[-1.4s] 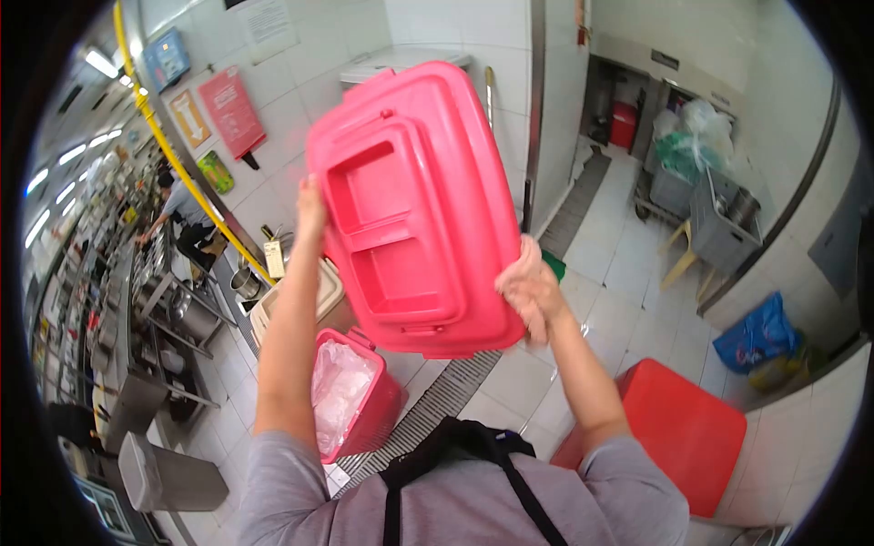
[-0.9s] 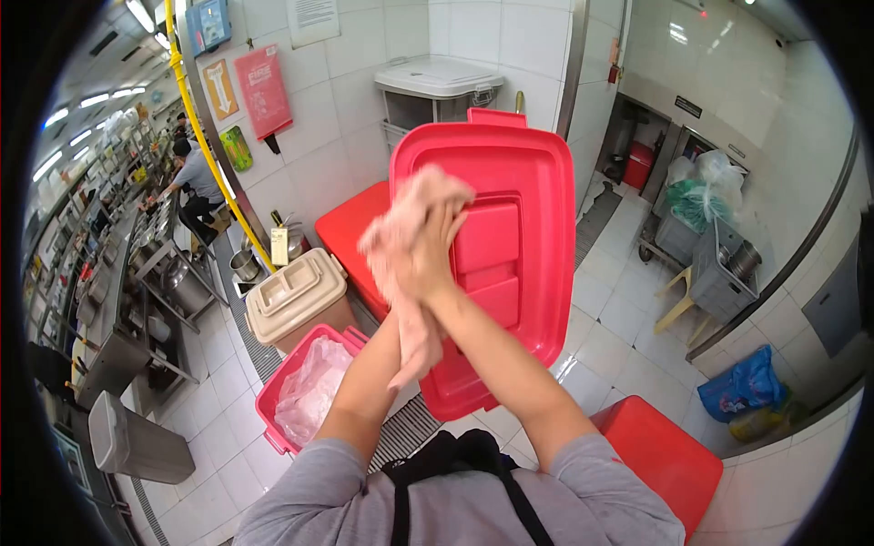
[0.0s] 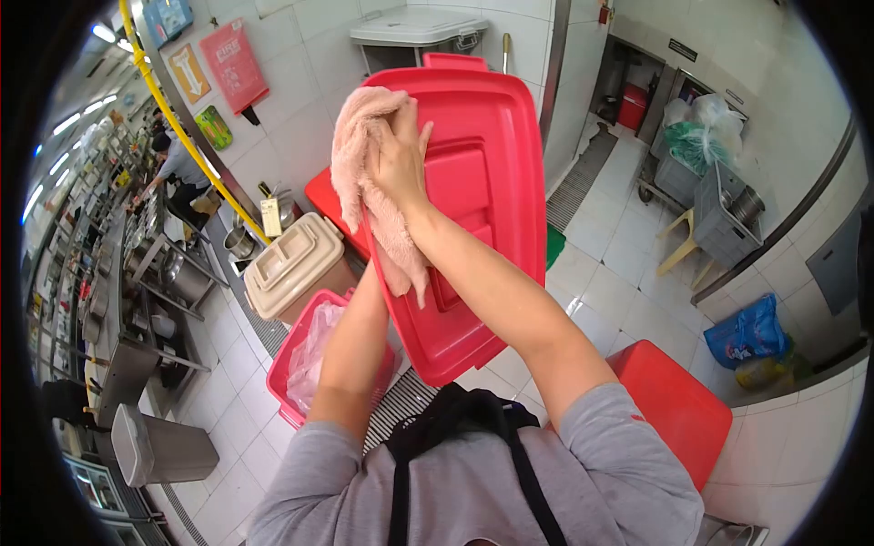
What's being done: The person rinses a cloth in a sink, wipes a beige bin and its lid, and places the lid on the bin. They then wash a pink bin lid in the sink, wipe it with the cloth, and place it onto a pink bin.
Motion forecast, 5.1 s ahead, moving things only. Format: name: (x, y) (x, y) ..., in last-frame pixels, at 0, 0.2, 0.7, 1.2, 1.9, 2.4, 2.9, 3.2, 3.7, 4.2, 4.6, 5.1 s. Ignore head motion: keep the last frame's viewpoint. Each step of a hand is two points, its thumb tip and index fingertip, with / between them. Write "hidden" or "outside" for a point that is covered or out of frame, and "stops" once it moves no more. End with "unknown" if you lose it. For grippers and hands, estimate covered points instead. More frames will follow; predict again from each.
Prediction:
pink plastic bin lid: (457, 218) (444, 231) (353, 194) (382, 175) (389, 211) (394, 194) (396, 191) (384, 184) stops
peach cleaning cloth: (371, 177) (370, 168) (473, 230) (441, 261) (422, 135) (430, 190) (435, 220) (437, 194) (364, 252) (361, 364) (329, 428) (291, 428)
left hand: (391, 163)/(391, 141) (384, 170)/(383, 141) (304, 196)/(312, 170) (355, 193)/(360, 173) (372, 188)/(378, 179) (350, 157)/(351, 171) (400, 181)/(395, 178) (390, 295)/(386, 298) (373, 358)/(369, 362) (436, 420)/(437, 425) (440, 413)/(441, 415) (450, 423)/(452, 423)
right hand: (356, 142)/(357, 121) (380, 109)/(395, 104) (481, 200)/(490, 199) (422, 274)/(411, 242) (407, 149)/(406, 129) (440, 200)/(429, 204) (438, 191)/(435, 196) (433, 179)/(429, 184) (373, 242)/(367, 236) (369, 377)/(360, 377) (335, 427)/(329, 428) (285, 429)/(282, 424)

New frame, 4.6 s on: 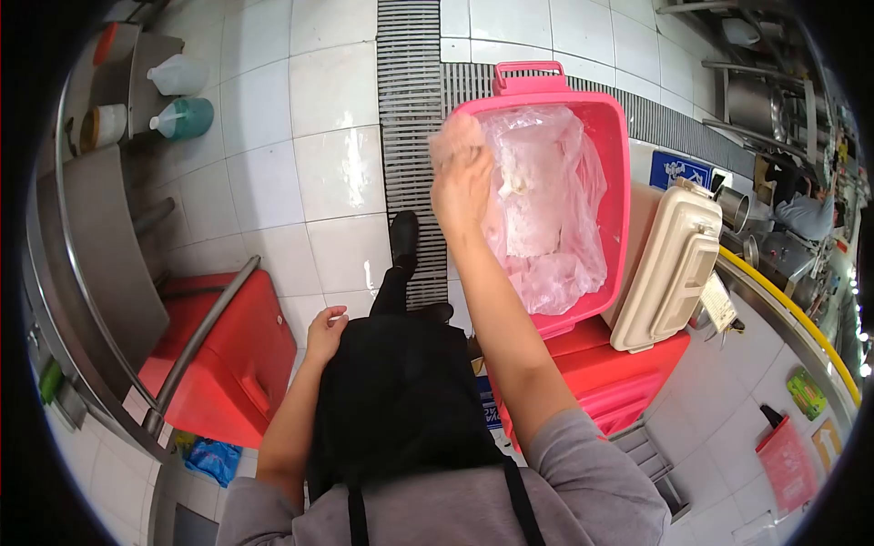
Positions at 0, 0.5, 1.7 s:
peach cleaning cloth: (459, 147) (526, 72) (609, 283)
left hand: (344, 314)/(342, 306) (323, 314)/(323, 306) (522, 97)/(501, 86)
right hand: (451, 161)/(459, 148) (533, 62)/(545, 63) (598, 291)/(615, 280)

